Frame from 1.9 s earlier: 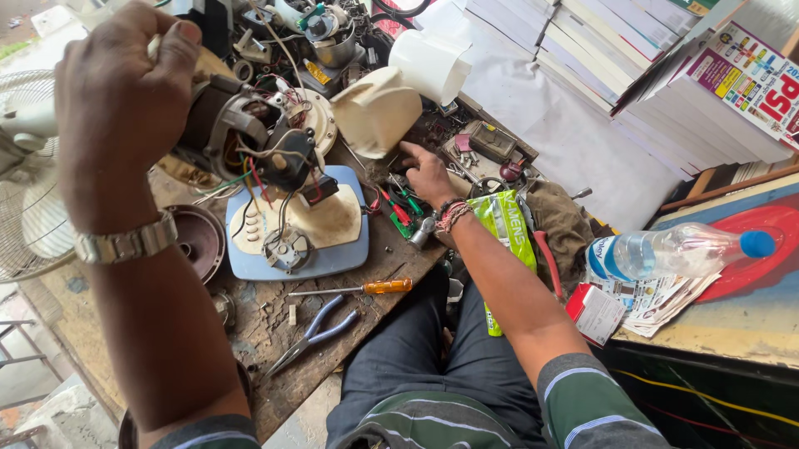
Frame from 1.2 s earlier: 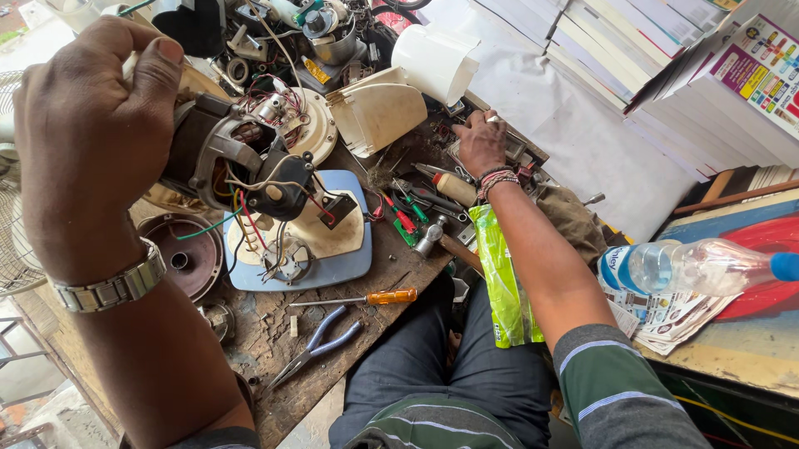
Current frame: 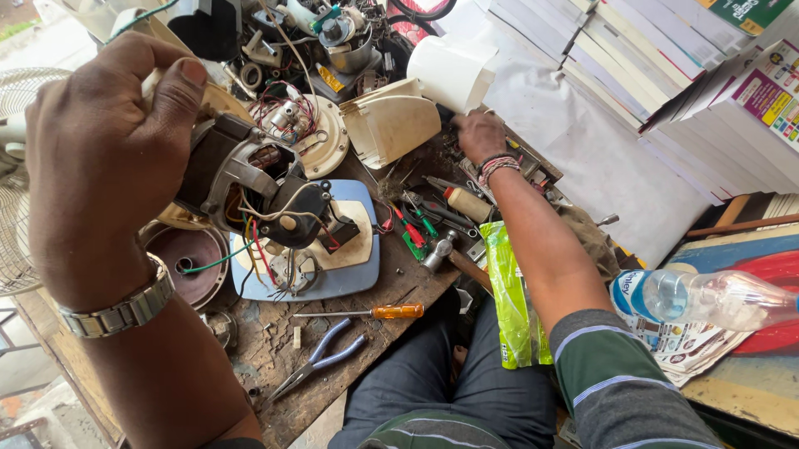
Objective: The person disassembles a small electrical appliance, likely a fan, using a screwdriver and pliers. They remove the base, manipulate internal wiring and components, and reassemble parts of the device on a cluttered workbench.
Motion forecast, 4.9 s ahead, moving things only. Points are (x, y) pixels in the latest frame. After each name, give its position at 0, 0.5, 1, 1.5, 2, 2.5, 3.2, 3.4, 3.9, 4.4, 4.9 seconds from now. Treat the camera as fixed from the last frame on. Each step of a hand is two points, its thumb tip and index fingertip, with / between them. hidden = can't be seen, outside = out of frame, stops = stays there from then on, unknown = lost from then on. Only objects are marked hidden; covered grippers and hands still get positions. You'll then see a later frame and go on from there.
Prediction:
table fan with exposed motor and blue base: (265, 200) (270, 193) (290, 207) (333, 217) (305, 217) (306, 215) (301, 211) (302, 207) (307, 215) (336, 237) (347, 232)
orange-handled screwdriver: (376, 312) (376, 312) (376, 312) (376, 312) (376, 312) (376, 312) (376, 312) (376, 312) (376, 312) (398, 319) (449, 305)
left hand: (186, 64)/(182, 69) (224, 76)/(218, 67) (259, 95)/(252, 85) (307, 104)/(300, 94) (264, 86)/(252, 82) (258, 85)/(249, 81) (260, 80)/(251, 77) (263, 83)/(253, 77) (267, 87)/(221, 56) (357, 218)/(289, 103) (334, 234)/(322, 175)
right hand: (463, 124)/(449, 118) (463, 128)/(447, 128) (470, 128)/(456, 128) (464, 149)/(466, 143) (376, 215)/(367, 199) (348, 202)/(337, 188) (344, 197)/(334, 182) (341, 192)/(335, 177) (343, 194)/(331, 177) (420, 316)/(416, 291) (458, 306)/(460, 282)

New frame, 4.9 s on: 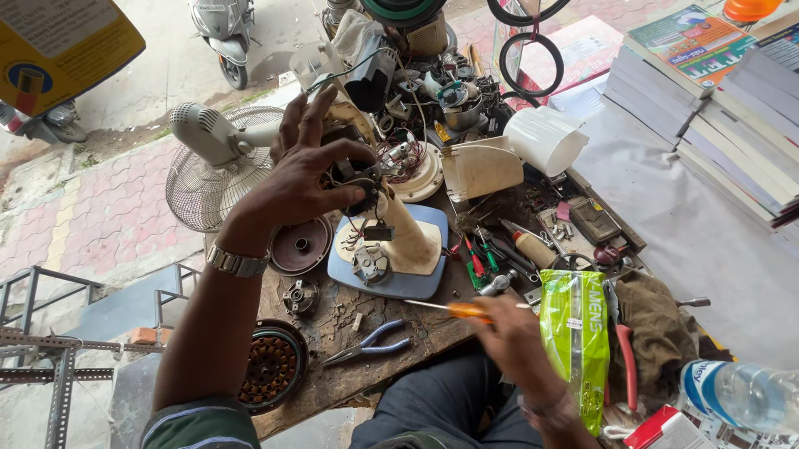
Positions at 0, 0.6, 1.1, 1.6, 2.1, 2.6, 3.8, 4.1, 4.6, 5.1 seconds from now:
table fan with exposed motor and blue base: (377, 206) (369, 199) (363, 195) (361, 195) (362, 197) (360, 194) (353, 196) (350, 187) (356, 191) (362, 196)
orange-handled screwdriver: (456, 308) (487, 271) (474, 267) (472, 265) (469, 267) (467, 261) (474, 247) (465, 252) (473, 249) (469, 254)
left hand: (367, 203)/(370, 163) (370, 200)/(368, 174) (369, 197)/(368, 176) (367, 196)/(367, 175) (364, 198)/(365, 169) (363, 190)/(361, 170) (361, 178)/(354, 121) (361, 172)/(346, 81) (370, 209)/(357, 94) (370, 209)/(356, 113)
right hand: (470, 320)/(478, 300) (493, 309)/(510, 278) (479, 300)/(492, 271) (475, 298)/(486, 268) (478, 280)/(477, 259) (448, 292)/(473, 254) (469, 285)/(482, 251) (452, 291)/(469, 261) (457, 284)/(473, 248) (460, 268)/(465, 252)

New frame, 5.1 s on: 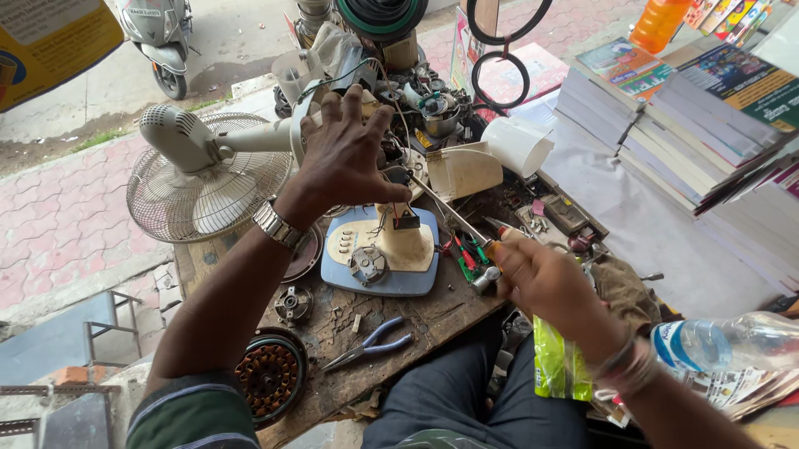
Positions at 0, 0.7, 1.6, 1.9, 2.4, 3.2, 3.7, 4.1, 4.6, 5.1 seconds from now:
orange-handled screwdriver: (487, 244) (495, 232) (494, 239) (490, 237) (488, 241) (488, 243) (487, 238) (483, 240) (482, 238) (509, 271)
left hand: (403, 204)/(386, 115) (401, 205)/(391, 130) (401, 206)/(394, 161) (399, 209)/(391, 164) (398, 209)/(391, 164) (400, 207)/(392, 158) (400, 205)/(392, 158) (402, 198)/(392, 159) (404, 194)/(394, 154) (401, 168)/(389, 131)
right hand: (494, 253)/(491, 241) (506, 242)/(503, 246) (503, 247)/(499, 250) (497, 265)/(518, 233) (495, 272)/(513, 244) (501, 274)/(511, 236) (500, 261)/(505, 230) (482, 264)/(494, 230) (493, 248)/(483, 239) (517, 292)/(507, 296)

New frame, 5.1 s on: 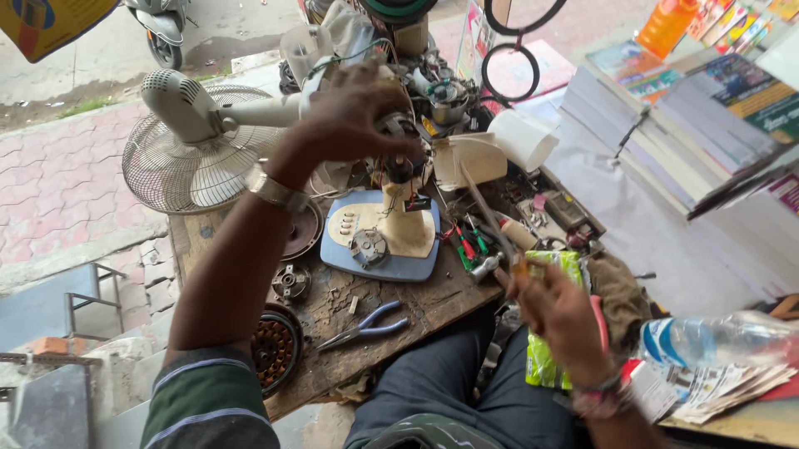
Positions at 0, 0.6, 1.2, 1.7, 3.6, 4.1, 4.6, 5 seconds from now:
table fan with exposed motor and blue base: (397, 168) (396, 153) (395, 149) (391, 149) (389, 158) (391, 156) (391, 156) (393, 149)
orange-handled screwdriver: (512, 256) (494, 346) (497, 352) (497, 351) (425, 287) stops
left hand: (414, 145)/(403, 108) (378, 96)/(357, 64) (318, 133)/(323, 134) (318, 112)/(319, 144) (318, 120)/(327, 135) (319, 113)/(319, 141) (324, 123)/(329, 137) (321, 103)/(317, 125)
right hand: (519, 277)/(507, 281) (487, 362)/(498, 341) stops

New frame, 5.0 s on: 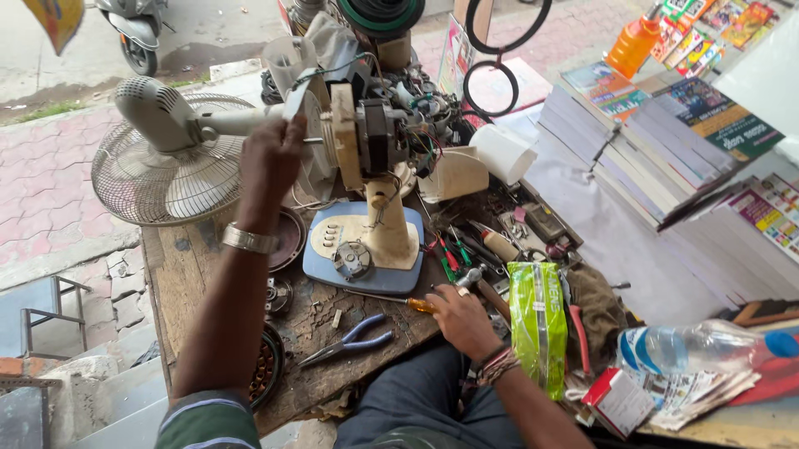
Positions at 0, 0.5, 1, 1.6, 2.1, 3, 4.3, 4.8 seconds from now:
table fan with exposed motor and blue base: (378, 165) (382, 167) (383, 152) (383, 142) (383, 142) (380, 143) (383, 153) (381, 169)
orange-handled screwdriver: (412, 302) (410, 304) (492, 256) (492, 201) (489, 196) (488, 194) (510, 203) (371, 387)
left hand: (305, 118)/(301, 139) (373, 83)/(365, 93) (375, 54)/(379, 42) (375, 50)/(380, 40) (376, 50)/(379, 40) (376, 50)/(378, 41) (371, 78)/(373, 63) (367, 89)/(371, 76)
right hand: (432, 315)/(425, 291) (421, 315)/(417, 292) (507, 282)/(509, 256) (502, 221)/(509, 198) (498, 218)/(506, 195) (503, 215)/(508, 193) (513, 219)/(518, 193) (405, 360)/(394, 334)

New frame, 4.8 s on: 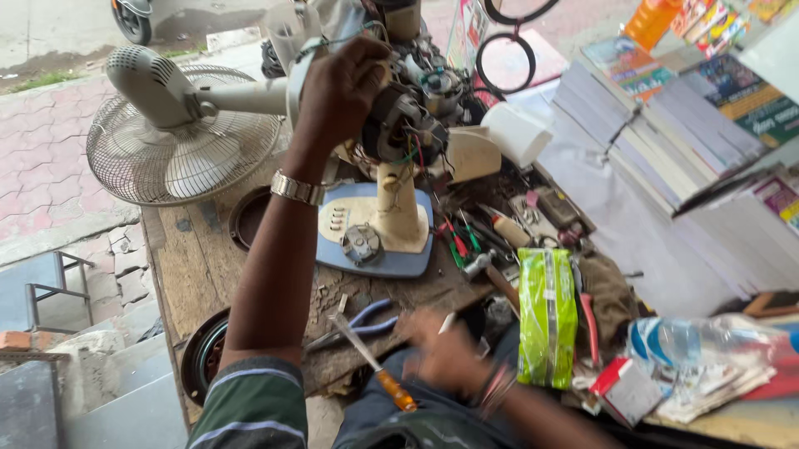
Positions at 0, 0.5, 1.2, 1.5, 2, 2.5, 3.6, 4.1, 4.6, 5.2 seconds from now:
orange-handled screwdriver: (381, 373) (349, 361) (575, 174) (473, 55) (464, 58) (477, 288) (423, 175) (454, 218) (472, 336) (501, 280)
left hand: (381, 65)/(385, 50) (377, 65)/(375, 62) (314, 95)/(319, 111) (317, 95)/(320, 113) (318, 95)/(319, 119) (312, 97)/(311, 133) (311, 108)/(319, 129) (314, 110)/(317, 125) (310, 101)/(313, 140) (390, 63)/(384, 39)
right hand: (414, 346)/(403, 320) (362, 395)/(359, 361) (550, 178)/(538, 178) (464, 50)/(482, 24) (457, 50)/(475, 30) (466, 288)/(467, 279) (433, 169)/(420, 167) (452, 218)/(444, 211) (467, 334)/(469, 319) (502, 305)/(513, 281)

